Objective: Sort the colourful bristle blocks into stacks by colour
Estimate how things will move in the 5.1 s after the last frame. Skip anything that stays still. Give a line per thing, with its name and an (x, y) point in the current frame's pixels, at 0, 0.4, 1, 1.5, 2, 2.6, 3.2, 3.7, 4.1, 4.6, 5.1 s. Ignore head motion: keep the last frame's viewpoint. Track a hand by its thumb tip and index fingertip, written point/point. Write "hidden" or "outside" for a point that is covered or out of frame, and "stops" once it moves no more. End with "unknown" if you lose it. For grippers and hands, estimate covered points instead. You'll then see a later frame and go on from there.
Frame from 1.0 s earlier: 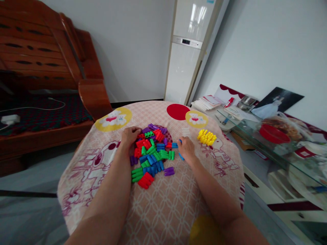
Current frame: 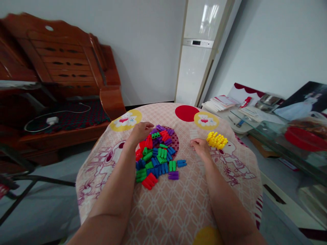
red bristle block: (165, 135) (167, 136) (173, 136) (180, 141) (186, 140) (182, 138) (193, 135) stops
red bristle block: hidden hidden hidden (148, 137) (148, 137) (148, 137) (148, 137) (150, 136) (158, 130) (178, 141) (188, 138)
left hand: (152, 128)/(154, 127) (163, 135)/(167, 131) (172, 135)/(175, 132) (181, 146)/(185, 137) (176, 143)/(180, 133) (181, 140)/(184, 140) (148, 134)/(147, 132) (148, 133)/(148, 130) (158, 129)/(158, 126) (176, 137)/(179, 136) (162, 132)/(163, 128)
right hand: (192, 141)/(190, 144) (192, 141)/(190, 143) (188, 141)/(186, 139) (184, 141)/(182, 139) (189, 138)/(190, 137) (183, 141)/(182, 144) (194, 137)/(194, 138) (196, 138)/(196, 137) (190, 138)/(188, 138) (179, 142)/(177, 141) (190, 138)/(190, 140)

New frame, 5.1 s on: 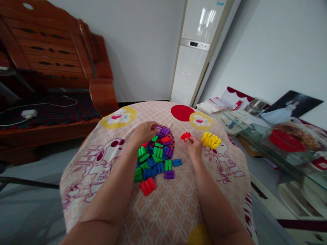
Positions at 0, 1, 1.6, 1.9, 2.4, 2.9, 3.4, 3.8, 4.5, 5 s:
red bristle block: (145, 144) (146, 138) (173, 143) (174, 145) (182, 139) stops
red bristle block: hidden (136, 146) (136, 146) (136, 146) (136, 146) (136, 147) (153, 133) (172, 140) (194, 134) (191, 138)
left hand: (158, 131)/(160, 127) (146, 143)/(147, 140) (172, 144)/(178, 140) (172, 140)/(175, 135) (141, 128)/(142, 125) (137, 145)/(141, 142) (152, 131)/(154, 129) (170, 138)/(171, 137) (161, 131)/(162, 129) (141, 130)/(142, 129)
right hand: (186, 138)/(186, 140) (186, 138)/(185, 141) (174, 141)/(172, 141) (177, 143)/(176, 143) (185, 140)/(185, 141) (191, 137)/(191, 142) (183, 137)/(182, 140) (172, 142)/(172, 140) (192, 135)/(194, 134) (190, 140)/(191, 138)

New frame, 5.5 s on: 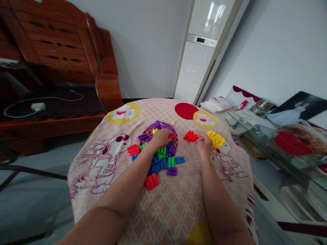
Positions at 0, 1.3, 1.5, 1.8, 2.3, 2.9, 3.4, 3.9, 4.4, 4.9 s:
red bristle block: (171, 136) (186, 135) (187, 134) (187, 134) hidden hidden hidden hidden hidden hidden
red bristle block: (133, 150) (133, 150) (133, 150) (133, 150) (141, 149) (160, 130) (180, 136) (184, 137) (184, 137) hidden
red bristle block: hidden hidden hidden hidden hidden (147, 146) (147, 146) (147, 146) (147, 141) (183, 137)
left hand: (171, 138)/(172, 136) (188, 130)/(188, 128) (178, 130)/(181, 125) (136, 144)/(137, 139) (144, 147)/(144, 145) (161, 131)/(161, 127) (178, 134)/(179, 134) (168, 132)/(170, 130) (146, 146)/(145, 145) (178, 136)/(181, 135)

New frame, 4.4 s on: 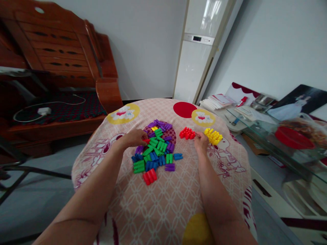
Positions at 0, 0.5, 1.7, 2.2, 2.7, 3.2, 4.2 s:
red bristle block: (145, 139) (180, 135) (182, 136) (182, 136) hidden hidden hidden
red bristle block: (150, 177) (150, 177) hidden (174, 132) (183, 130) (183, 131) hidden
left hand: (145, 144)/(144, 144) (175, 133)/(178, 133) unknown

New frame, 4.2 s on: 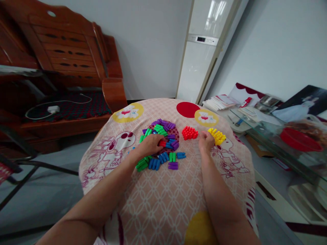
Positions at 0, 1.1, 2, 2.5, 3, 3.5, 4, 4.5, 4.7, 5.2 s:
red bristle block: (162, 144) (163, 137) (192, 136) (192, 137) (191, 137) hidden hidden hidden hidden hidden
yellow bristle block: hidden hidden hidden hidden (156, 126) (165, 127) (184, 135) (225, 138) (226, 141) (224, 142)
left hand: (162, 146)/(164, 143) (165, 139)/(164, 134) (157, 130)/(156, 130) (146, 126)/(149, 125) (155, 129)/(160, 128) (161, 128)/(164, 125) (176, 135)/(176, 133) (173, 134)/(174, 133) (172, 134)/(173, 133) (161, 125)/(161, 124)
right hand: (202, 135)/(200, 131) (166, 148)/(166, 143) (191, 136)/(191, 138) (194, 133)/(195, 135) (196, 133)/(195, 136) (188, 132)/(187, 132) (181, 136)/(182, 133) (230, 135)/(230, 135) (229, 140)/(228, 139) (227, 143)/(227, 137)

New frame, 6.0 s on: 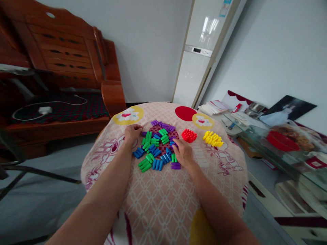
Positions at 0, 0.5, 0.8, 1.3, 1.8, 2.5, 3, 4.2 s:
green bristle block: hidden hidden hidden hidden hidden (185, 148) (186, 150) (225, 154)
left hand: (141, 130)/(142, 128) (141, 131)/(143, 130) (141, 136)/(144, 132) (155, 142)/(155, 138) (158, 146)/(161, 140) (185, 150)/(189, 147) (184, 145)/(185, 146) (165, 142)/(165, 137)
right hand: (175, 145)/(173, 139) (188, 152)/(185, 147) (189, 152)/(185, 148) (189, 152)/(185, 150) (189, 152)/(185, 149) (188, 154)/(185, 151) (188, 155)/(184, 146) (231, 157)/(231, 153)

